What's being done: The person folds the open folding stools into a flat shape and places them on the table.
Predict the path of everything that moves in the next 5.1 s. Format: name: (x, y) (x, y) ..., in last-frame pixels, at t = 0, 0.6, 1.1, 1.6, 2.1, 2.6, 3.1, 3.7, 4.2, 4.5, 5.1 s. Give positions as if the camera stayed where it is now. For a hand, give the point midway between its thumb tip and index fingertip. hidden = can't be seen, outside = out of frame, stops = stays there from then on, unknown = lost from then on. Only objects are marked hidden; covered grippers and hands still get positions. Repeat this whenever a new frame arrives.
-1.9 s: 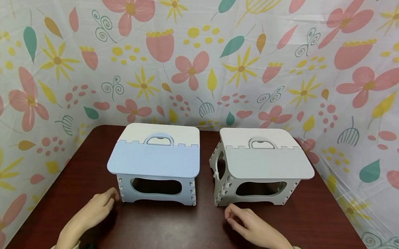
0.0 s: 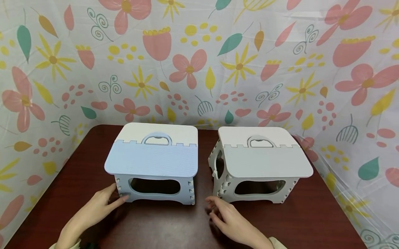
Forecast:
right hand: (214, 206) (209, 200) (205, 195) (199, 192) (196, 188) (193, 187) (190, 186) (189, 185) (190, 187) stops

